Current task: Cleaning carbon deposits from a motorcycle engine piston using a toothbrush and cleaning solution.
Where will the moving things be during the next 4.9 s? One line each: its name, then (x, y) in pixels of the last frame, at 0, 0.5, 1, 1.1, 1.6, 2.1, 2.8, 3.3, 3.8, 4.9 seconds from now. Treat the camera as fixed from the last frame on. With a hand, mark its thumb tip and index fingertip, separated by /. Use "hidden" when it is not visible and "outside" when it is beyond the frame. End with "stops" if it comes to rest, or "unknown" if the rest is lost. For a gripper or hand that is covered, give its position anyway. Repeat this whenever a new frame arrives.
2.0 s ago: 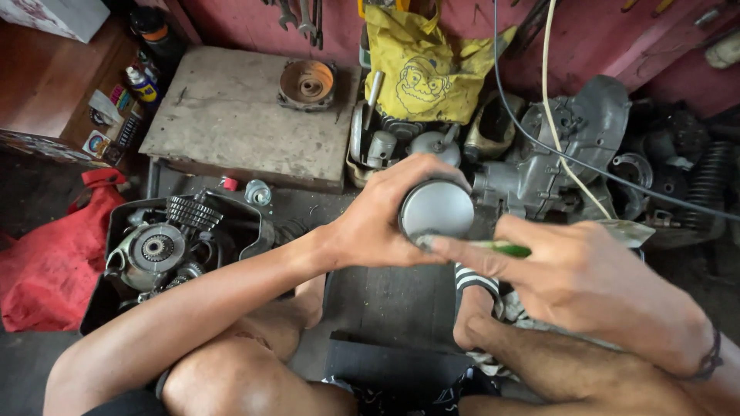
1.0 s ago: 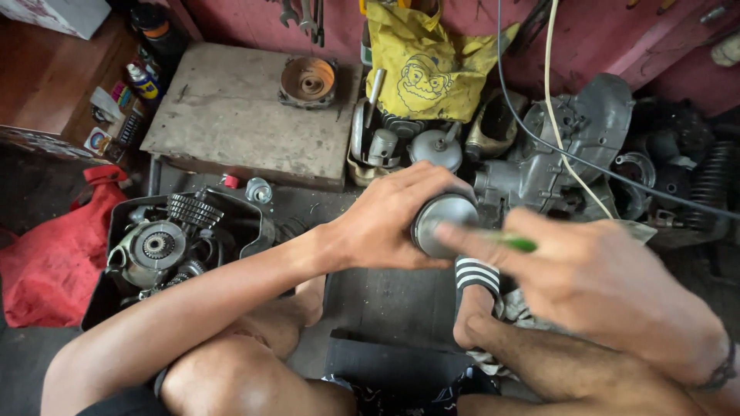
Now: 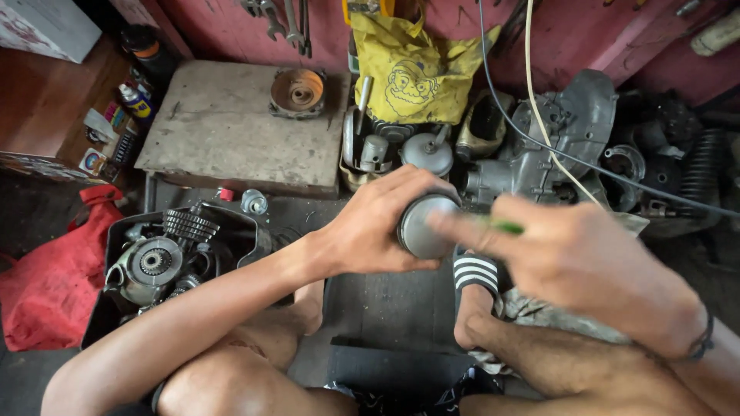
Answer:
silver engine piston: (429, 226) (436, 228) (436, 229) (437, 228) (434, 227) (435, 229) (434, 229) (423, 210) (420, 202) (417, 204)
green toothbrush: (481, 222) (471, 246) (486, 236) (477, 241) (477, 240) (496, 217) (474, 248) (482, 233) (491, 226) (512, 206)
left hand: (431, 260)/(447, 193) (432, 258)/(455, 201) (433, 263)/(457, 198) (433, 261)/(455, 198) (431, 260)/(453, 199) (430, 263)/(453, 193) (432, 261)/(455, 202) (432, 253)/(441, 183) (431, 242)/(437, 176) (441, 239)/(438, 173)
right hand: (500, 260)/(436, 211) (482, 299)/(423, 241) (512, 270)/(439, 225) (502, 281)/(427, 237) (480, 288)/(427, 233) (530, 249)/(454, 206) (481, 300)/(424, 240) (513, 255)/(434, 224) (526, 250)/(443, 217) (538, 235)/(467, 198)

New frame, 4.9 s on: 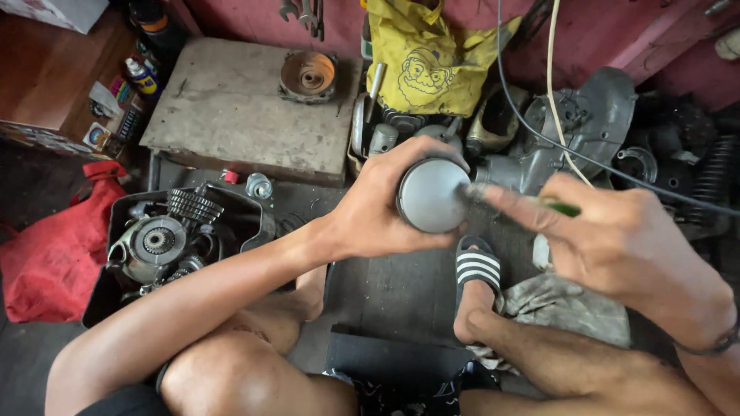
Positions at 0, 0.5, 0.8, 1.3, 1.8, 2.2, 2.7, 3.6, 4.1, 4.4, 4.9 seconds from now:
silver engine piston: (434, 195) (440, 205) (437, 206) (438, 215) (443, 218) (444, 224) (445, 227) (449, 228) (447, 222) (446, 219) (444, 216)
green toothbrush: (530, 201) (495, 232) (501, 228) (492, 235) (517, 201) (490, 236) (510, 224) (482, 250) (499, 235) (502, 234) (513, 208)
left hand: (455, 232)/(457, 164) (446, 249)/(465, 178) (446, 248)/(463, 179) (441, 258)/(465, 189) (446, 256)/(467, 186) (437, 261)/(470, 197) (437, 263)/(472, 196) (441, 262)/(475, 200) (438, 259)/(468, 194) (439, 255)/(469, 191) (439, 252)/(466, 184)
right hand: (554, 232)/(485, 191) (516, 263)/(448, 230) (516, 246)/(453, 224) (519, 267)/(447, 235) (537, 227)/(473, 190) (501, 278)/(442, 229) (542, 255)/(464, 217) (477, 311)/(430, 244) (528, 264)/(451, 229) (526, 260)/(453, 226) (545, 237)/(468, 199)

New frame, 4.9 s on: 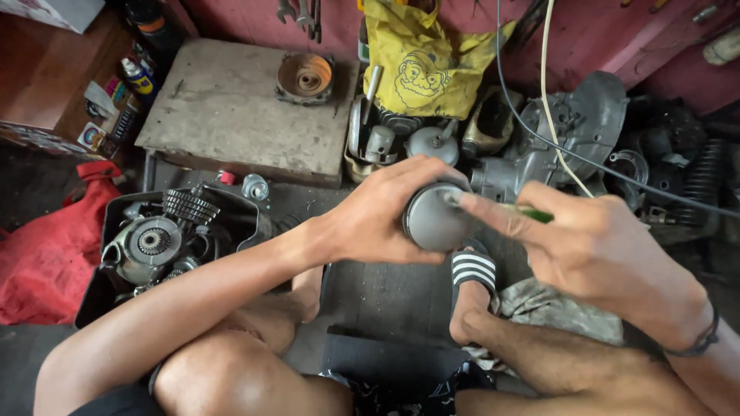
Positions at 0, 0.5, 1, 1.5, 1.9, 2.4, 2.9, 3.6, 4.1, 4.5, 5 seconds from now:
green toothbrush: (506, 208) (488, 229) (476, 251) (494, 228) (477, 246) (497, 225) (507, 213) (486, 239) (505, 218) (476, 246) (488, 233)
left hand: (433, 252)/(459, 185) (433, 262)/(462, 192) (439, 254)/(459, 194) (432, 258)/(458, 193) (428, 257)/(458, 194) (432, 258)/(458, 193) (435, 261)/(460, 190) (431, 267)/(466, 200) (433, 262)/(462, 196) (429, 265)/(464, 201) (428, 265)/(458, 199)
right hand: (537, 237)/(461, 199) (506, 248)/(441, 223) (513, 277)/(431, 247) (517, 249)/(452, 216) (507, 279)/(434, 241) (522, 252)/(455, 216) (534, 242)/(461, 205) (511, 269)/(440, 236) (526, 245)/(461, 208) (493, 288)/(430, 245) (515, 257)/(445, 223)

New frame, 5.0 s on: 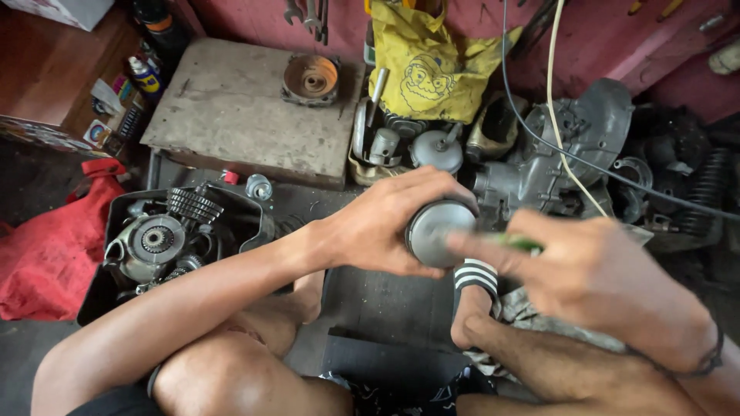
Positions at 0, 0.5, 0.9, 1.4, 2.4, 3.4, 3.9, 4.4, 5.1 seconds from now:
silver engine piston: (442, 233) (437, 218) stops
green toothbrush: (497, 239) (519, 220) (498, 245) (511, 225) (496, 241) (519, 212) (512, 216) (497, 237) (524, 210)
left hand: (434, 270)/(467, 205) (447, 254)/(463, 190) (440, 263)/(458, 193) (449, 252)/(459, 192) (441, 258)/(464, 194) (452, 251)/(462, 189) (452, 251)/(461, 189) (440, 257)/(462, 194) (453, 255)/(462, 191)
right hand: (523, 265)/(454, 229) (550, 244)/(477, 214) (523, 270)/(456, 244) (534, 244)/(477, 220) (522, 270)/(456, 245) (523, 246)/(485, 208) (530, 239)/(478, 214) (521, 263)/(455, 241) (541, 239)/(488, 204)

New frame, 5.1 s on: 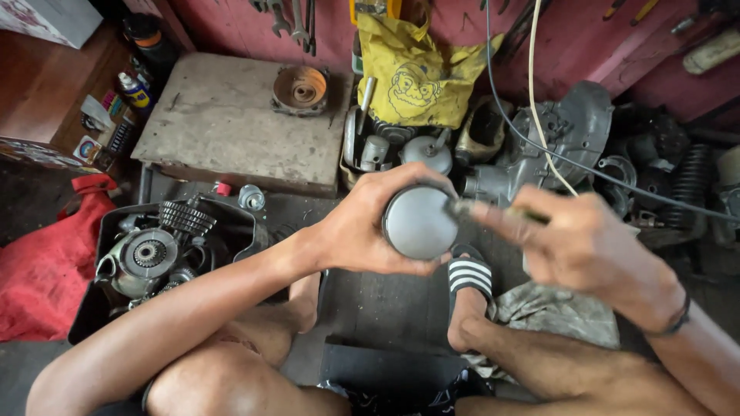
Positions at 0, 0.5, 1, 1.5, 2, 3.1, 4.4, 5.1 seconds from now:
silver engine piston: (420, 221) (421, 223) (421, 226) (424, 228) (423, 229) (433, 247) (441, 252) (445, 255)
green toothbrush: (506, 211) (502, 222) (479, 252) (484, 256) (499, 235) (500, 225) (489, 237) (519, 256)
left hand: (440, 258)/(445, 195) (440, 258)/(447, 199) (432, 274)/(446, 202) (428, 273)/(451, 203) (436, 266)/(449, 207) (435, 282)/(459, 215) (437, 287)/(468, 219) (442, 293)/(476, 224)
right hand: (524, 240)/(471, 207) (521, 242)/(466, 220) (503, 270)/(439, 260) (511, 281)/(447, 263) (507, 248)/(465, 239) (515, 239)/(462, 224) (519, 265)/(445, 241) (535, 280)/(471, 251)

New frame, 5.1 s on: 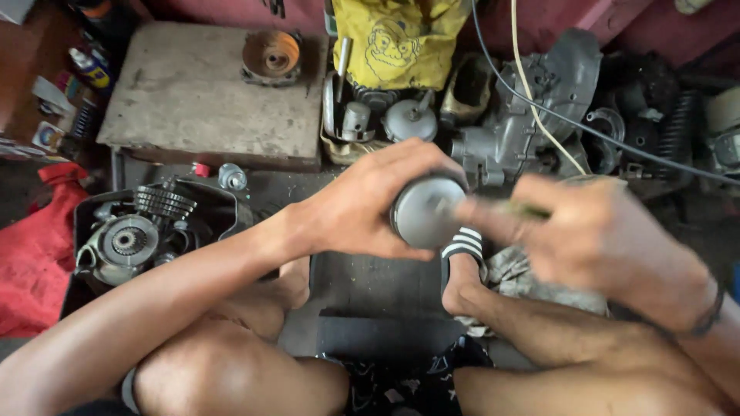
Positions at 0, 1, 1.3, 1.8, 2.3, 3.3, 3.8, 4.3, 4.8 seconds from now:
silver engine piston: (429, 211) (487, 229) (413, 198) (398, 174) (403, 163) (317, 322) (283, 287) (211, 211) (314, 202)
green toothbrush: (504, 207) (531, 261) (503, 255) hidden hidden hidden hidden hidden (452, 195)
left hand: (428, 251)/(459, 176) (497, 293)/(526, 192) (443, 231)/(440, 163) (417, 190)/(414, 145) (415, 177)/(414, 137) (325, 333)/(318, 311) (324, 198)/(326, 224) (241, 217)/(202, 206) (365, 231)/(317, 147)
right hand: (521, 231)/(454, 204) (482, 307)/(481, 247) (499, 279)/(497, 239) unknown

